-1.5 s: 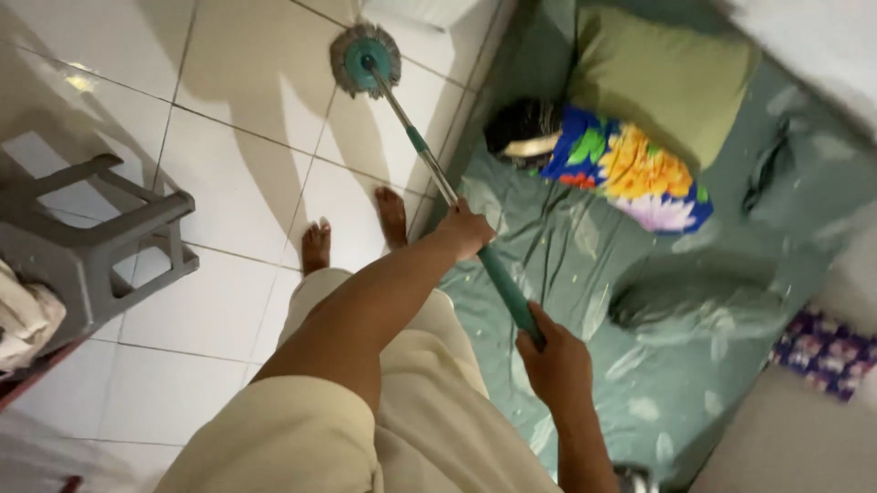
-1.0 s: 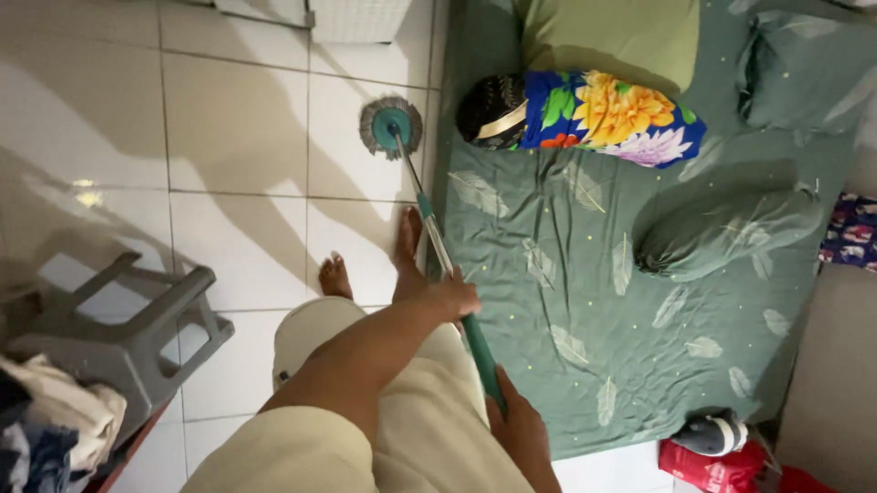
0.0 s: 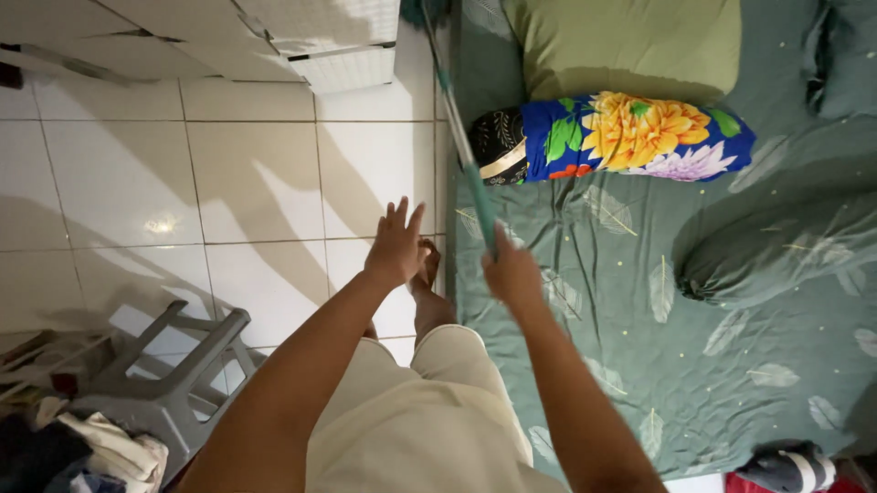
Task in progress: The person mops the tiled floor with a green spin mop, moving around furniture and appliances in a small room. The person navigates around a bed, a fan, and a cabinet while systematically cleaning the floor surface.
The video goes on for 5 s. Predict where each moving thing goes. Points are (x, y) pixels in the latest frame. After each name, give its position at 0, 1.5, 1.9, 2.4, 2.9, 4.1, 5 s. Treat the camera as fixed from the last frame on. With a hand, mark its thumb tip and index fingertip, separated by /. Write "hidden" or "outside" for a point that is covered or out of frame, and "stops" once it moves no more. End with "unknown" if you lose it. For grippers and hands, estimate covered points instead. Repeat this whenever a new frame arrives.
green spin mop: (460, 137) (325, 341) (356, 328) (286, 366) (302, 387) (375, 457) outside
left hand: (427, 252)/(422, 207) (385, 359)/(382, 333) (425, 368)/(421, 350) (370, 374)/(360, 356) (381, 359)/(369, 351) (458, 414)/(452, 404) outside/(363, 492)
right hand: (482, 259)/(493, 231) outside/(417, 449) outside/(456, 483) (401, 482)/(396, 451) (396, 460)/(409, 462) outside outside

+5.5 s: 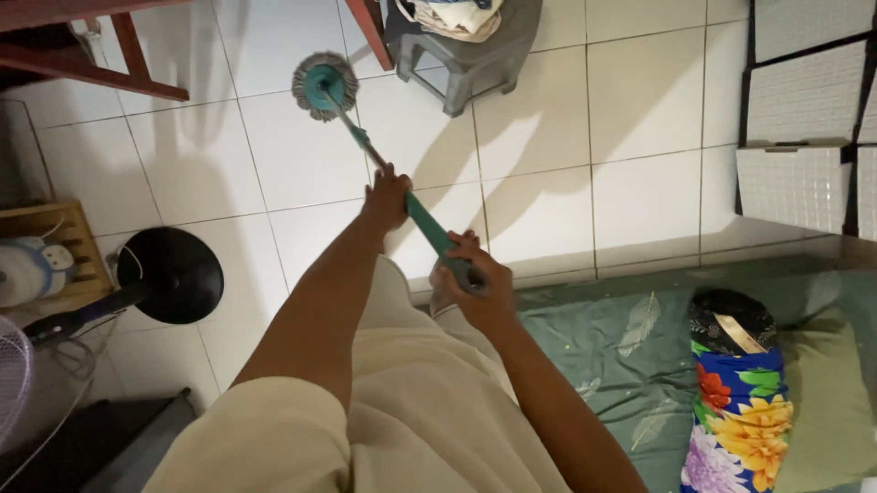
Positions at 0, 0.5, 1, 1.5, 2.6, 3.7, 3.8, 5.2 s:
green spin mop: (378, 162) (330, 191) (161, 113) (217, 153) (178, 88) (206, 60) (219, 81) (169, 112)
left hand: (407, 203)/(410, 189) (396, 255)/(399, 239) (238, 175)/(243, 159) (266, 218)/(274, 200) (221, 157)/(227, 119) (261, 146)/(271, 124) (272, 152)/(281, 135) (257, 186)/(257, 162)
right hand: (445, 272)/(450, 256) (390, 331)/(393, 318) (162, 267)/(194, 214) (232, 286)/(255, 255) (193, 181)/(215, 164) (225, 179)/(250, 162) (236, 195)/(260, 180) (207, 207)/(225, 184)

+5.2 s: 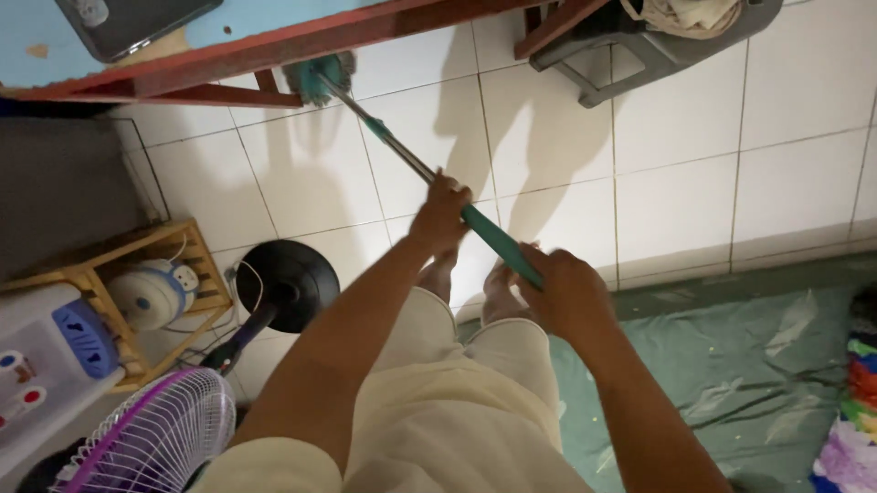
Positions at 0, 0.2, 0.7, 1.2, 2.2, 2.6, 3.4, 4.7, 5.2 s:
green spin mop: (411, 160) (359, 121) (422, 184) (587, 274) (411, 248) (546, 297) (246, 229) (122, 208) (180, 208)
left hand: (469, 224)/(469, 199) (416, 176)/(408, 142) (476, 245)/(484, 228) (624, 375)/(634, 363) (461, 277)/(461, 246) (623, 338)/(613, 316) (327, 245)/(320, 219) (216, 206)/(212, 194) (285, 236)/(280, 219)
right hand: (519, 283)/(519, 251) (459, 225)/(451, 194) (530, 315)/(535, 284) outside/(723, 483) (535, 370)/(542, 339) (744, 451)/(747, 412) (347, 311)/(360, 272) (192, 269)/(213, 229) (247, 307)/(273, 283)

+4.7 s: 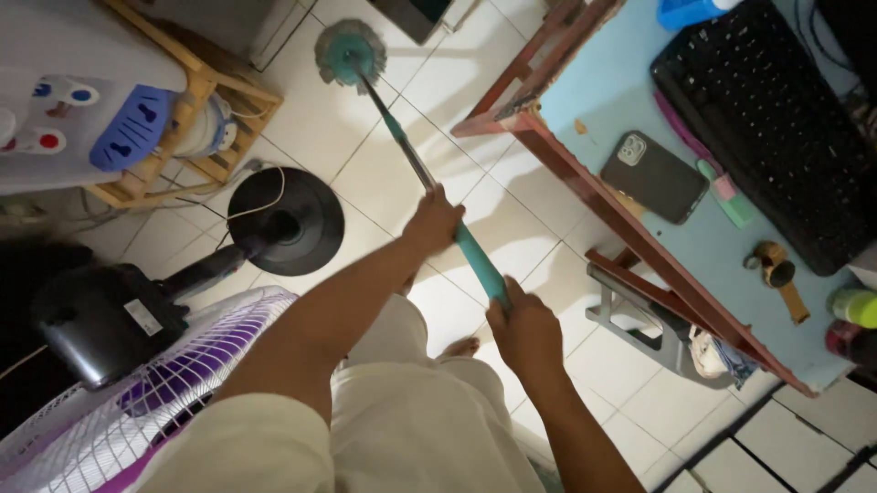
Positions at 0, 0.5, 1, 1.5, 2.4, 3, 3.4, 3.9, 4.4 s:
green spin mop: (419, 168) (447, 207) (439, 199) (460, 112) (415, 200) (414, 192) (441, 138) (432, 239) (390, 223)
left hand: (456, 221)/(452, 204) (470, 280)/(474, 265) (425, 281)/(441, 274) (463, 166)/(466, 159) (428, 268)/(429, 268) (393, 259)/(424, 261) (442, 194)/(452, 191) (464, 316)/(471, 296) (430, 280)/(438, 265)
right hand: (490, 303)/(505, 279) (504, 361)/(516, 353) (410, 359)/(411, 349) (418, 234)/(415, 244) (416, 362)/(416, 362) (377, 336)/(377, 345) (396, 259)/(394, 270) (480, 399)/(487, 387) (456, 373)/(464, 344)

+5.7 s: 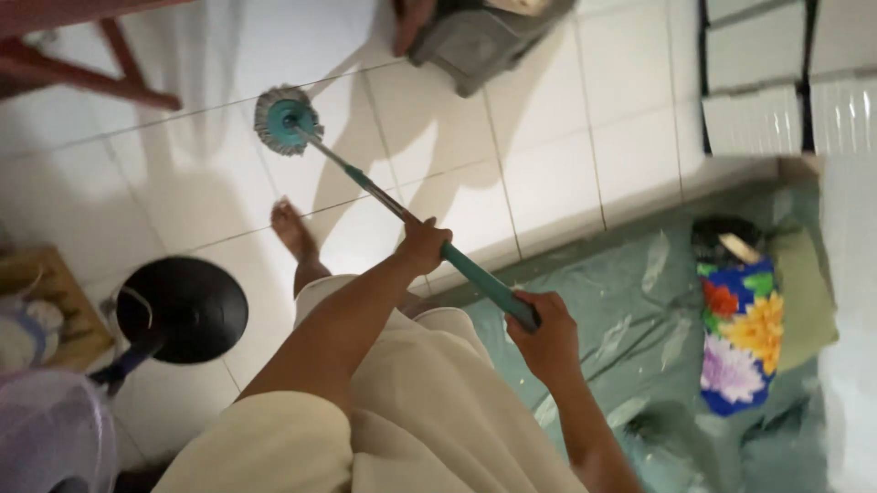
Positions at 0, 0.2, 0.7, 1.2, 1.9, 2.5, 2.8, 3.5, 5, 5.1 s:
green spin mop: (395, 208) (468, 217) (550, 260) (534, 233) (498, 306) (560, 298) (575, 299) (502, 332) (453, 366) (438, 365)
left hand: (438, 258)/(446, 247) (490, 281)/(500, 275) (527, 328)/(533, 321) (494, 303)/(493, 300) (436, 358)/(443, 364) (502, 322)/(511, 320) (513, 309)/(519, 314) (436, 380)/(447, 362) (425, 412)/(433, 387) (429, 391)/(446, 349)
right hand: (507, 320)/(516, 295) (556, 359)/(569, 340) (589, 421)/(608, 405) (519, 384)/(539, 379) (449, 437)/(469, 446) (507, 400)/(521, 408) (516, 379)/(526, 391) (439, 476)/(450, 483) outside outside

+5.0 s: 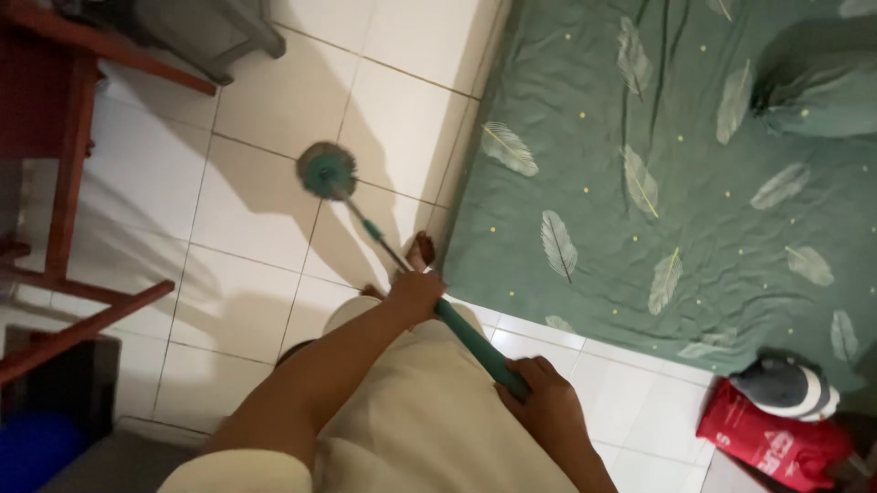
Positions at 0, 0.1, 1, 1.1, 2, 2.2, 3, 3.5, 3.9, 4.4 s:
green spin mop: (397, 257) (379, 270) (409, 294) (416, 299) (304, 381) (335, 370) (401, 344) (207, 370) (140, 416) (154, 428)
left hand: (438, 308)/(428, 284) (419, 291)/(408, 247) (477, 315)/(491, 310) (482, 321)/(499, 316) (382, 365)/(382, 355) (410, 348)/(408, 341) (477, 323)/(478, 322) (296, 321)/(289, 314) (221, 370)/(217, 363) (230, 382)/(224, 372)
right hand: (497, 390)/(506, 365) (484, 382)/(491, 358) (522, 432)/(523, 428) (523, 445)/(526, 439) (408, 451)/(407, 433) (447, 442)/(444, 427) (522, 438)/(525, 418) (259, 429)/(257, 412) (183, 453)/(171, 439) (207, 420)/(196, 405)

